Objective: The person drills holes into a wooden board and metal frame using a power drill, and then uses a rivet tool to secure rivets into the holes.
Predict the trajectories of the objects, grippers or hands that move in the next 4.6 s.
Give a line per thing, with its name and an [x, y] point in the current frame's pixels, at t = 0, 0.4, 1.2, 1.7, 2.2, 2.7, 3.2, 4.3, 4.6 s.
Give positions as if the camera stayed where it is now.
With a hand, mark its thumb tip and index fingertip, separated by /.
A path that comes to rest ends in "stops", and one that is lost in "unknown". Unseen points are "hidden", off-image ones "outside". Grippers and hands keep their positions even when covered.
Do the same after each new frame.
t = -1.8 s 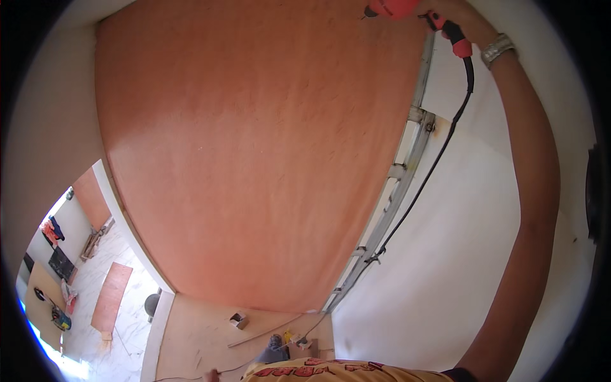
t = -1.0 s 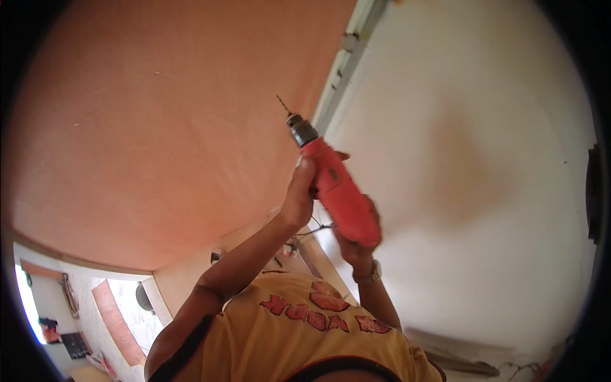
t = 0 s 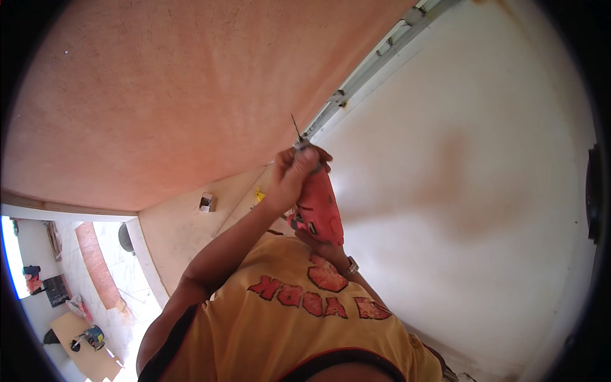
red corded power drill: [318, 202] [237, 219] [251, 312] [245, 277] [183, 263] [181, 263] [190, 262] [204, 258] [203, 263]
T-shaped drill chuck key: hidden hidden [285, 200] [292, 194] [300, 187] [276, 135] [211, 186] [205, 180] [220, 185]
left hand: [312, 150]/[323, 161] [203, 138]/[217, 165] [161, 262]/[181, 296] [173, 238]/[194, 253] [118, 202]/[155, 216] [145, 220]/[182, 225] [155, 229]/[179, 210] [169, 219]/[191, 197] [164, 222]/[188, 202]
right hand: [298, 234]/[303, 210] [330, 191]/[324, 183] [288, 194]/[285, 196] [298, 175]/[296, 176] [307, 180]/[308, 180] [271, 144]/[269, 132] [205, 198]/[188, 175] [214, 200]/[212, 191] [218, 203]/[212, 190]

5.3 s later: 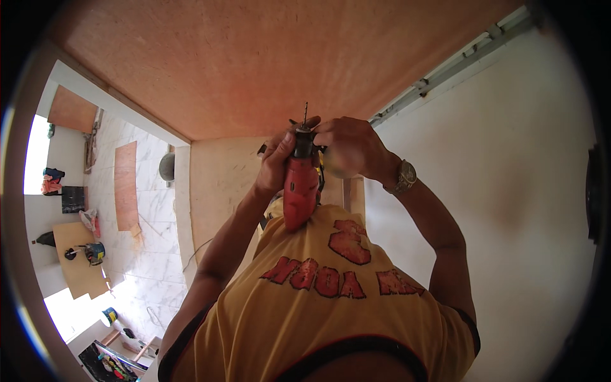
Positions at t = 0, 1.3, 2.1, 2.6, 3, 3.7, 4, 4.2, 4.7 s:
red corded power drill: [301, 186] [301, 188] [297, 179] [303, 180] [303, 181] [304, 188] [298, 190] [296, 199] [294, 201]
T-shaped drill chuck key: [318, 137] [317, 151] [340, 131] [320, 146] [322, 142] [327, 148] [318, 149] [318, 154] [314, 160]
left hand: [289, 132]/[315, 120] [307, 135]/[328, 142] [291, 129]/[299, 131] [298, 131]/[310, 127] [300, 132]/[311, 134] [305, 134]/[323, 138] [302, 137]/[316, 141] [310, 137]/[321, 149] [307, 132]/[323, 157]
right hand: [328, 143]/[318, 140] [320, 157]/[325, 152] [338, 134]/[333, 135] [327, 150]/[319, 143] [332, 154]/[323, 148] [350, 158]/[329, 158] [342, 156]/[325, 158] [337, 156]/[324, 160] [327, 161]/[320, 161]

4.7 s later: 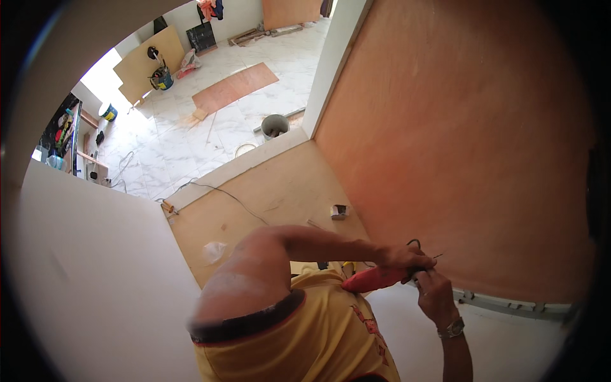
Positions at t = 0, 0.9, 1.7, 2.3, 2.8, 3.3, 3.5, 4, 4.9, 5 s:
T-shaped drill chuck key: [416, 274] [415, 265] [418, 267] [440, 271] [420, 269] [423, 269] [424, 268] [418, 267] [418, 279] [418, 281]
left hand: [435, 260]/[419, 278] [421, 253]/[412, 267] [423, 249]/[414, 261] [423, 250]/[418, 264] [416, 252]/[408, 263] [419, 242]/[414, 256] [420, 242]/[415, 257] [429, 244]/[413, 265] [433, 255]/[410, 278] [432, 253]/[411, 279]
right hand: [420, 282]/[419, 279] [400, 274]/[412, 274] [413, 270]/[417, 265] [436, 270]/[429, 268] [415, 271]/[416, 267] [419, 270]/[423, 270] [420, 266]/[425, 267] [410, 278]/[412, 272] [410, 283]/[411, 284] [407, 285]/[411, 286]

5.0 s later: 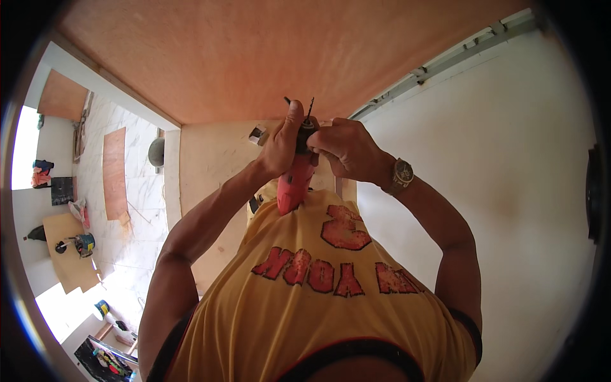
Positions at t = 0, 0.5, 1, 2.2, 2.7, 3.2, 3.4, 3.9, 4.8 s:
red corded power drill: [296, 179] [295, 180] [281, 166] hidden hidden hidden hidden hidden hidden
T-shaped drill chuck key: [312, 138] [311, 138] [331, 138] hidden [487, 96] stops
left hand: [293, 100]/[313, 139] [291, 103]/[307, 135] [274, 101]/[285, 125] unknown
right hand: [315, 149]/[316, 148] [312, 137]/[309, 141] [336, 135]/[331, 137] [559, 114]/[575, 110] unknown

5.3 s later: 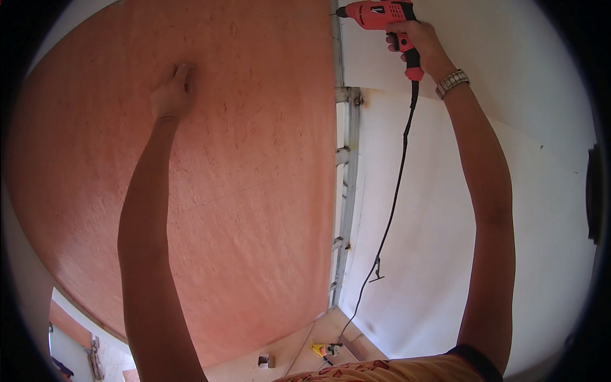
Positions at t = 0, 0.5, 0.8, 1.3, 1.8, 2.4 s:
red corded power drill: [380, 14] [378, 18] [378, 18] [380, 18] [383, 22] [414, 63]

